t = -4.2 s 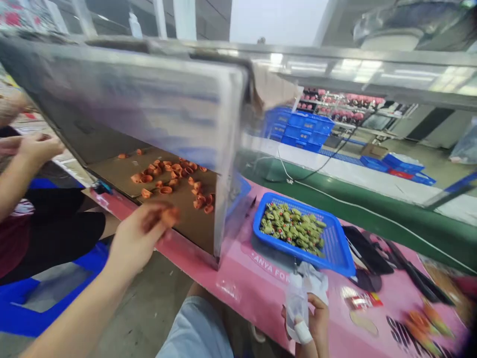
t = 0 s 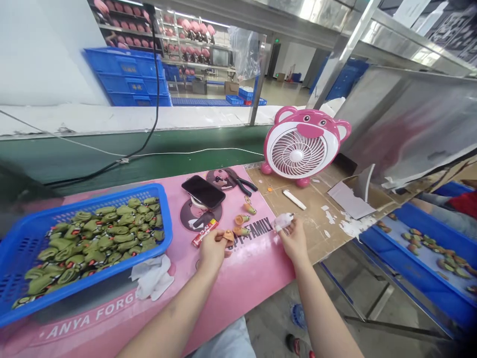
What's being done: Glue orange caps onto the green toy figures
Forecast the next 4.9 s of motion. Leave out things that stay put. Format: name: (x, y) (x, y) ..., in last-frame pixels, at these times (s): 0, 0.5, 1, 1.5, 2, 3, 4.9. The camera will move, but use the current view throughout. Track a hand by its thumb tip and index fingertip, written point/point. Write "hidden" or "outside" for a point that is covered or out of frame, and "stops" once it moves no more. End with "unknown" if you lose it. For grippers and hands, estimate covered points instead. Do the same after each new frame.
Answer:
green toy figure with orange cap: (241, 231) (240, 235) (249, 258) (244, 291) (261, 305) (275, 314) (345, 295)
orange cap: (229, 237) (228, 237) (221, 251) (229, 275) (251, 284) (259, 287) (327, 271)
left hand: (229, 232)/(229, 232) (229, 231)/(229, 231) (226, 250)/(223, 247) (236, 276)/(232, 270) (255, 289)/(255, 282) (265, 287)/(265, 286) (330, 270)/(328, 271)
right hand: (280, 222)/(282, 216) (242, 239)/(242, 230) (255, 258)/(243, 258) (251, 298)/(239, 289) (267, 314)/(257, 303) (286, 323)/(280, 313) (354, 302)/(347, 296)

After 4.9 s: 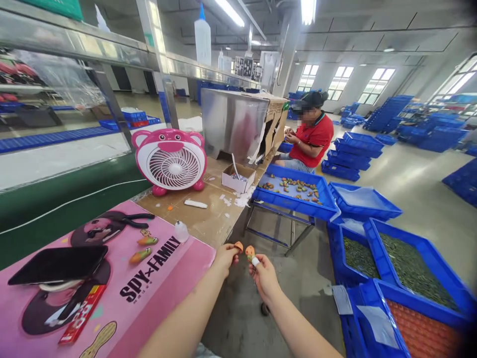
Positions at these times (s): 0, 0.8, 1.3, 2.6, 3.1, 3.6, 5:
green toy figure with orange cap: (251, 255) (248, 260) (248, 256) hidden hidden (245, 265) (246, 271)
orange cap: (238, 247) (238, 250) (241, 248) (237, 256) (236, 256) (236, 257) (230, 265)
left hand: (239, 245)/(240, 246) (240, 246)/(241, 246) (239, 245)/(241, 248) (237, 252)/(239, 257) (236, 253)/(238, 257) (236, 253)/(239, 257) (237, 263)/(234, 263)

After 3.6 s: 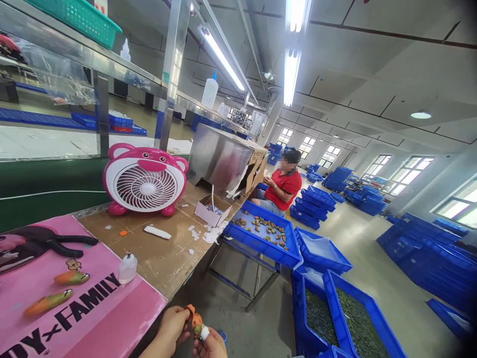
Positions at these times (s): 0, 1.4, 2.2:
green toy figure with orange cap: (198, 324) (199, 333) (192, 343)
orange cap: (189, 311) (182, 323) (172, 342)
left hand: (191, 304)/(193, 312) (191, 321)/(186, 321) (179, 340)/(178, 339)
right hand: (204, 325)/(201, 330) (210, 343)/(200, 328) (194, 350)/(193, 330)

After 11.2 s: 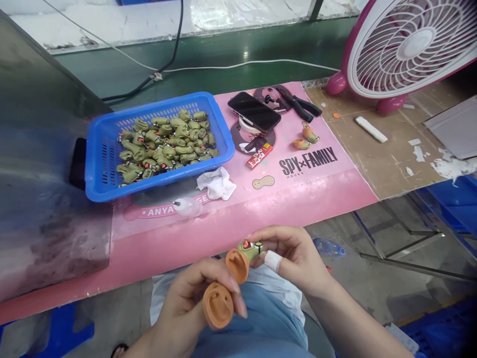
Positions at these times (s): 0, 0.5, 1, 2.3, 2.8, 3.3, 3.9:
green toy figure with orange cap: (243, 259) (307, 150) stops
orange cap: (218, 305) hidden hidden (147, 334) (152, 334) (153, 333) (155, 331)
clear plastic glue bottle: (188, 207) (188, 207) (188, 207) (255, 325) (245, 343) (246, 339) (241, 346)
right hand: (256, 259)/(248, 244) (291, 189)/(290, 178) (208, 227)/(213, 195) (231, 301)/(246, 302) outside/(238, 339) outside/(235, 336) outside/(234, 344)

